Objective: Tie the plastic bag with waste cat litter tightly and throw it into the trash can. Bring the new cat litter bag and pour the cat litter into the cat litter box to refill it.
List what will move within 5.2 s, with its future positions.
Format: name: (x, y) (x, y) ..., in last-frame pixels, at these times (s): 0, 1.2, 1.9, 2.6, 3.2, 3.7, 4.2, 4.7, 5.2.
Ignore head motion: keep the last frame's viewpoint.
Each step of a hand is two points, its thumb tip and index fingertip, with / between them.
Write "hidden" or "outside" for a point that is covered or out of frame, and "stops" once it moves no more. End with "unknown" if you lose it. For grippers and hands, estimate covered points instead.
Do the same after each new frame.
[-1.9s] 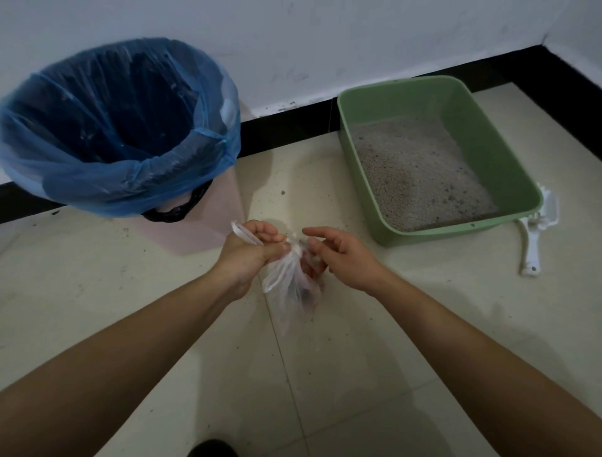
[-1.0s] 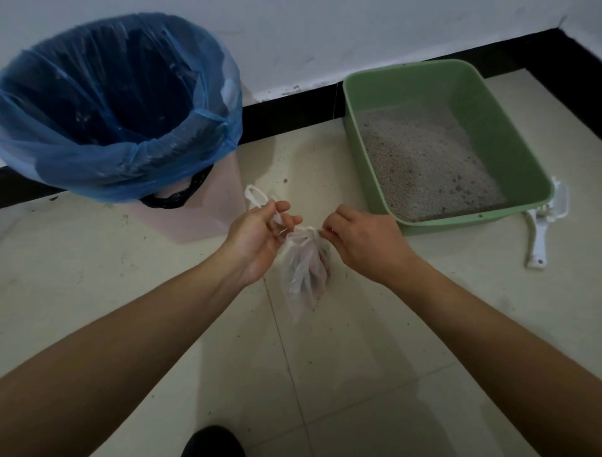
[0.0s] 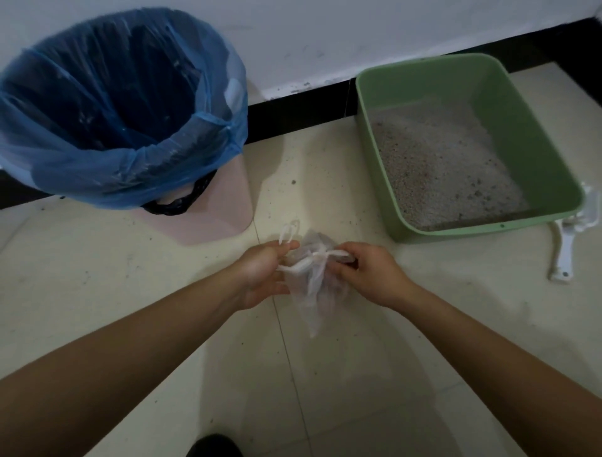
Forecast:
small translucent plastic waste bag: (316, 278) (136, 96) (150, 128) (162, 155) (162, 155) hidden hidden hidden hidden
left hand: (292, 247)/(306, 249) (62, 73)/(63, 62) (127, 21)/outside outside unknown
right hand: (327, 263)/(331, 252) (131, 58)/(149, 54) (266, 56)/(267, 26) (446, 9)/outside unknown

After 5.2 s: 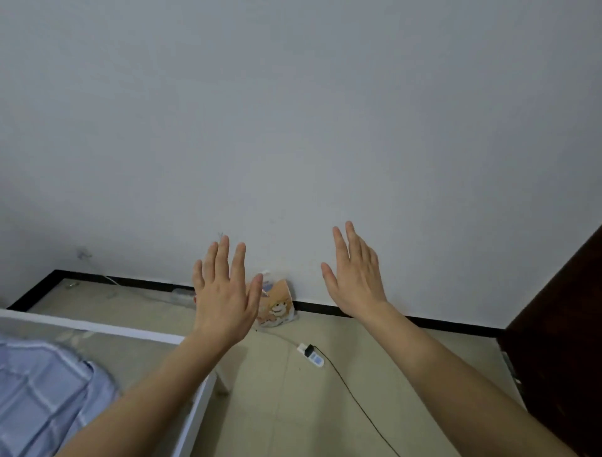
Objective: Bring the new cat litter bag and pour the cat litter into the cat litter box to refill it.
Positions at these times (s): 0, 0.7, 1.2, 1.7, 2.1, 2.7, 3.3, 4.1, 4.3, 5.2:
orange and white cat litter bag: (275, 303) (275, 303) (275, 303) (263, 305) (269, 285) (323, 250) (497, 372) hidden hidden hidden
left hand: (257, 275)/(237, 247) (245, 231)/(238, 222) (254, 262)/(251, 254) (259, 295)/(258, 297) (255, 273)/(255, 274) (303, 211)/(307, 214) (497, 278)/(510, 287) unknown
right hand: (327, 262)/(341, 228) (294, 231)/(301, 216) (292, 258)/(286, 249) (283, 289)/(280, 289) (281, 269)/(281, 267) (338, 233)/(337, 228) outside/(599, 390) unknown

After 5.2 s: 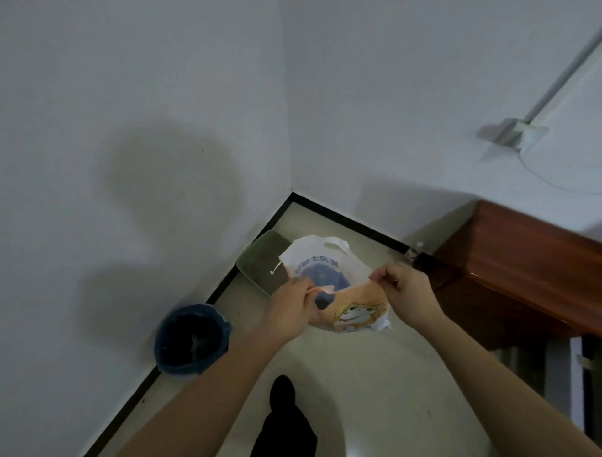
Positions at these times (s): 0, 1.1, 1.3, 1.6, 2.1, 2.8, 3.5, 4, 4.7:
orange and white cat litter bag: (337, 287) (342, 269) (342, 276) (342, 274) (343, 278) (339, 272) (332, 267) (315, 258) (301, 258)
left hand: (316, 288)/(311, 295) (330, 276)/(328, 280) (333, 276)/(331, 280) (346, 282)/(336, 273) (336, 270)/(334, 269) (334, 271)/(321, 255) (311, 272)/(312, 271) (296, 267)/(295, 265) (282, 273)/(282, 270)
right hand: (382, 282)/(373, 280) (363, 268)/(362, 257) (362, 272)/(360, 268) (358, 266)/(356, 263) (372, 296)/(380, 304) (354, 303)/(346, 301) (350, 291)/(342, 290) (342, 272)/(337, 272) (322, 279)/(319, 278)

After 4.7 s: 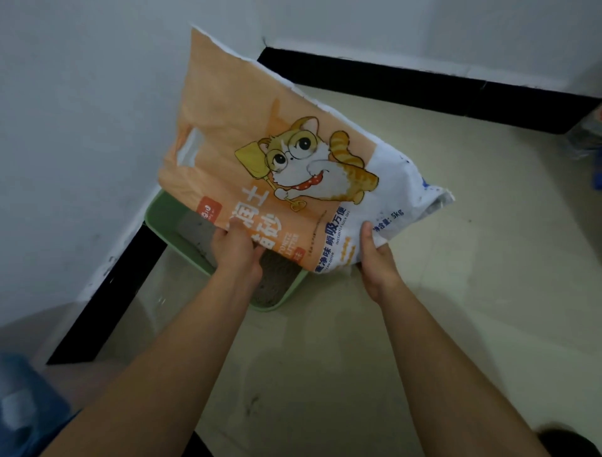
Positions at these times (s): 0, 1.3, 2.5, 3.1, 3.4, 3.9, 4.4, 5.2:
orange and white cat litter bag: (292, 170) (328, 142) (364, 165) (399, 184) (380, 188) (379, 184) (390, 180) (354, 145)
left hand: (244, 221)/(245, 213) (249, 221)/(272, 214) (248, 212)/(248, 201) (303, 244)/(309, 239) (282, 238)/(289, 233) (275, 230)/(295, 221) (289, 205)/(282, 201) (171, 140)/(182, 152)
right hand: (361, 222)/(354, 223) (469, 84)/(440, 117) (509, 83)/(480, 127) (528, 155)/(511, 179) (511, 137)/(484, 168) (515, 142)/(485, 162) (513, 138)/(490, 163) (530, 106)/(505, 142)

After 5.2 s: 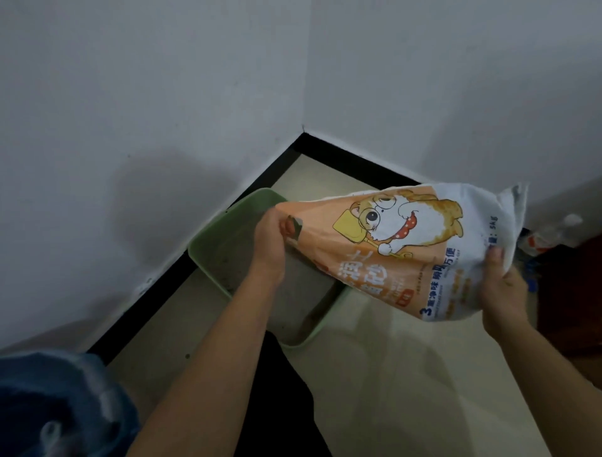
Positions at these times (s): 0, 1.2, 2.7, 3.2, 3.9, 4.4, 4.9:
orange and white cat litter bag: (400, 245) (327, 200) (369, 180) (362, 184) (345, 192) (358, 158) (342, 169)
left hand: (288, 218)/(291, 226) (209, 189)/(216, 190) (235, 199)/(248, 195) (231, 209)/(244, 204) (224, 267)/(238, 262) (236, 272)/(241, 263) (227, 310)/(225, 296)
right hand: (497, 245)/(480, 258) (420, 167)/(420, 187) (506, 121)/(500, 155) (490, 122)/(486, 155) (419, 112)/(415, 130) (455, 39)/(431, 64) (448, 3)/(413, 13)

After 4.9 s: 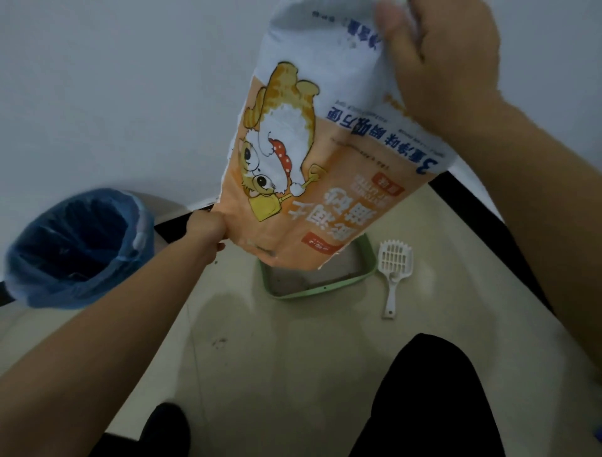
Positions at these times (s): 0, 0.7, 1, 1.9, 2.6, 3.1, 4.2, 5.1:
orange and white cat litter bag: (325, 146) (226, 130) (209, 140) (230, 159) (239, 120) (254, 130) (249, 130) (304, 153)
left hand: (215, 223)/(224, 217) (170, 244)/(165, 244) (181, 137)/(72, 70) (99, 78)/(138, 133) (92, 51)/(135, 56) (140, 87)/(173, 86) (171, 103)/(170, 71) (307, 159)/(273, 120)
right hand: outside/(414, 3) outside (186, 15)/(211, 0) (350, 21)/(352, 39) outside (371, 28)/(369, 27) (358, 30)/(346, 22) (398, 63)/(384, 56)

